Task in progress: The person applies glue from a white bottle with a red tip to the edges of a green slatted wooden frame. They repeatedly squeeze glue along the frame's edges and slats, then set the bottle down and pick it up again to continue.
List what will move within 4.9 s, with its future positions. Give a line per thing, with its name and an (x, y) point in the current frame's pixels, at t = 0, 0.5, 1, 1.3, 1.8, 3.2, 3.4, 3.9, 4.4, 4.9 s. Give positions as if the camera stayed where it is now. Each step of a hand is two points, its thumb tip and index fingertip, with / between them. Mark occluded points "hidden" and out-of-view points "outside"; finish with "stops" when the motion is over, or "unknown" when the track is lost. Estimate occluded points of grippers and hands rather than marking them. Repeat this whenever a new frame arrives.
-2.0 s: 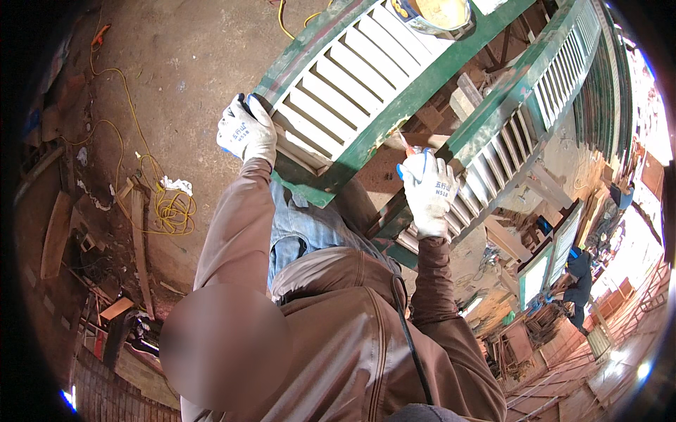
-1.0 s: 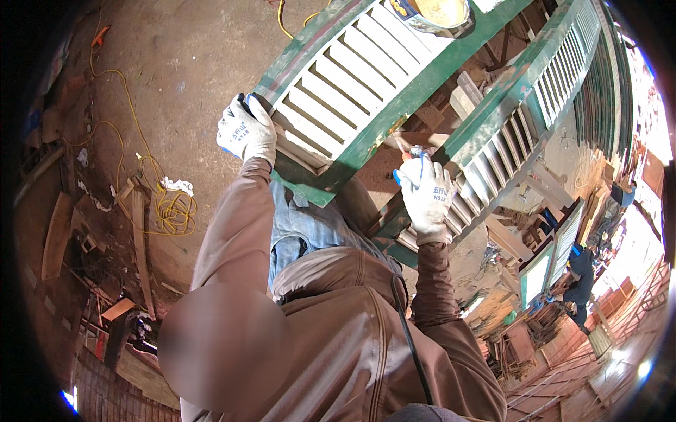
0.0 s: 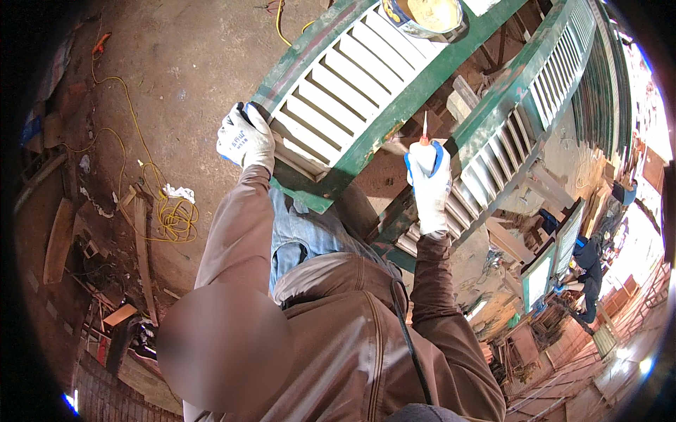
white glue bottle with red tip: (424, 157) (423, 160) (401, 141) (403, 136) (396, 149) (402, 171) stops
left hand: (250, 107)/(238, 107) (251, 107)/(240, 107) (256, 105)/(244, 106) (255, 105)/(242, 106) (251, 105)/(241, 107) outside outside (425, 14)/outside (370, 156)/(351, 139) (370, 151)/(354, 133)
right hand: (407, 158)/(431, 145) (408, 159)/(435, 145) (385, 146)/(411, 122) (387, 145)/(410, 119) (385, 158)/(401, 132) (390, 176)/(414, 157) (389, 174)/(413, 155) stops

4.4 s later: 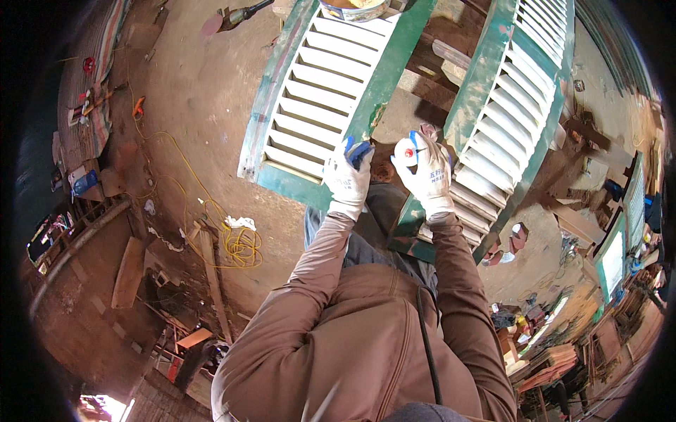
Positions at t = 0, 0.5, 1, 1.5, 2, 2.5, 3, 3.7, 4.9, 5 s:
white glue bottle with red tip: (408, 152) (408, 152) (409, 152) (407, 152) (407, 151) (410, 169) (407, 161) (405, 165) (402, 175) (402, 167)
left hand: (372, 150)/(345, 138) (373, 145)/(349, 131) (381, 151)/(332, 125) (360, 143)/(304, 116) (353, 129)/(296, 110) (307, 140)/(272, 131) (299, 143)/(270, 138) stops
right hand: (396, 160)/(415, 133) (397, 159)/(416, 132) (398, 160)/(415, 133) (397, 160)/(415, 132) (394, 160)/(415, 133) (403, 177)/(414, 148) (402, 168)/(405, 140) (398, 174)/(403, 145) (393, 186)/(401, 153) (391, 179)/(404, 147)

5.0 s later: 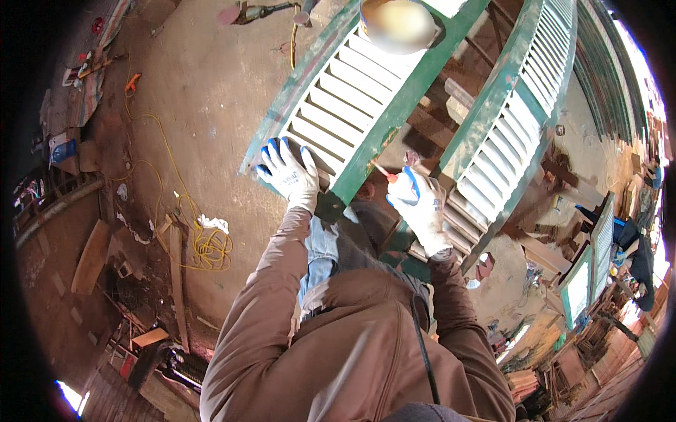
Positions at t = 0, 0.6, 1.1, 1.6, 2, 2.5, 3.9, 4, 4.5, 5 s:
white glue bottle with red tip: (404, 187) (428, 29) (440, 57) (472, 141) (468, 131) (441, 134) (374, 118) (360, 110) (319, 113) (327, 102)
left hand: (305, 150)/(281, 139) (325, 178)/(307, 156) (360, 110)/(352, 100) (423, 21)/(423, 25) (397, 36)/(399, 18) (294, 113)/(276, 102) (316, 121)/(276, 110) (299, 134)/(260, 129) (262, 151)/(239, 152) (259, 155)/(254, 158)
right hand: (391, 197)/(408, 169) (411, 29)/(438, 22) (438, 55)/(462, 49) (481, 142)/(498, 140) (474, 129)/(484, 124) (444, 134)/(464, 125) (366, 122)/(387, 91) (350, 124)/(365, 88) (319, 129)/(318, 95) (329, 115)/(327, 84)

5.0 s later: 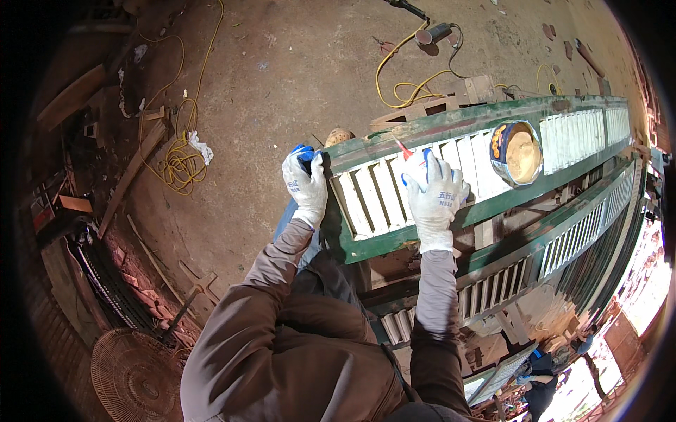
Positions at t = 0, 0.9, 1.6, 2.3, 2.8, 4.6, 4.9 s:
white glue bottle with red tip: (417, 169) (433, 163) (438, 173) (423, 241) (419, 259) (429, 267) (430, 264)
left hand: (317, 156)/(309, 154) (318, 155)/(309, 150) (297, 153)/(287, 146) (285, 194)/(284, 191) (316, 170)/(320, 180) (312, 188)/(306, 170) (341, 235)/(325, 198)
right hand: (410, 180)/(431, 154) (428, 175)/(446, 151) (422, 177)/(453, 155) (410, 244)/(437, 229) (403, 261)/(437, 250) (415, 264)/(447, 260) (415, 260)/(446, 257)

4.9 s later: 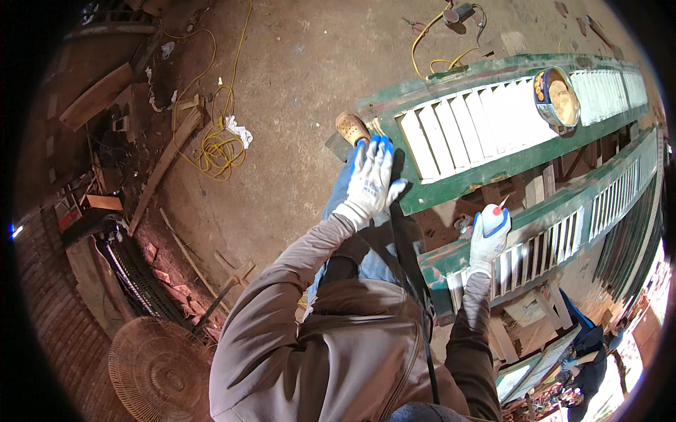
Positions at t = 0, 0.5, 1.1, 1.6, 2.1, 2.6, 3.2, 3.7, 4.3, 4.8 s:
white glue bottle with red tip: (492, 218) (492, 219) (490, 218) (484, 217) (440, 200) (412, 165) (416, 156) (410, 159) (395, 122) (362, 200)
left hand: (405, 184)/(388, 144) (407, 181)/(390, 138) (410, 192)/(387, 145) (396, 150)/(376, 104) (399, 166)/(393, 118) (343, 167)/(321, 145) (337, 185)/(324, 172) (336, 189)/(324, 177) (337, 182)/(327, 165) (342, 203)/(340, 163)
right hand: (478, 215)/(507, 210) (478, 216)/(507, 211) (477, 214)/(507, 209) (470, 212)/(501, 208) (422, 205)/(457, 186) (402, 176)/(421, 146) (411, 166)/(423, 138) (404, 171)/(418, 142) (376, 133)/(402, 109) (354, 211)/(377, 179)

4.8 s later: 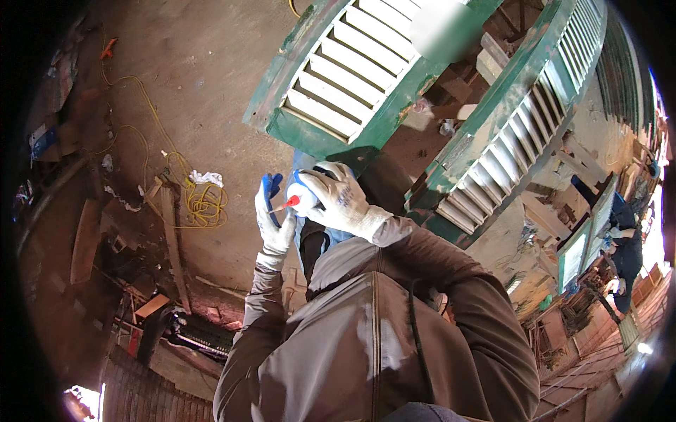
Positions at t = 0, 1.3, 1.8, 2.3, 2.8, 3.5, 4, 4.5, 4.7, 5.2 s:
white glue bottle with red tip: (303, 196) (241, 205) (248, 204) (249, 214) (250, 216) (251, 212) (252, 208) (252, 204) (254, 198) (266, 187)
open blue can of tan filler powder: hidden outside (388, 53) stops
left hand: (294, 206)/(268, 177) (258, 194)/(236, 192) (265, 194)/(245, 193) (262, 201)/(247, 202) (262, 203)/(246, 205) unknown
right hand: (305, 207)/(302, 172) (428, 1)/outside (390, 75)/(399, 55) (389, 53)/(396, 46) (294, 126)/(284, 118) (309, 137)/(292, 108) (307, 150)/(294, 109) (307, 152)/(290, 112) (306, 160)/(282, 125) (329, 182)/(302, 145)

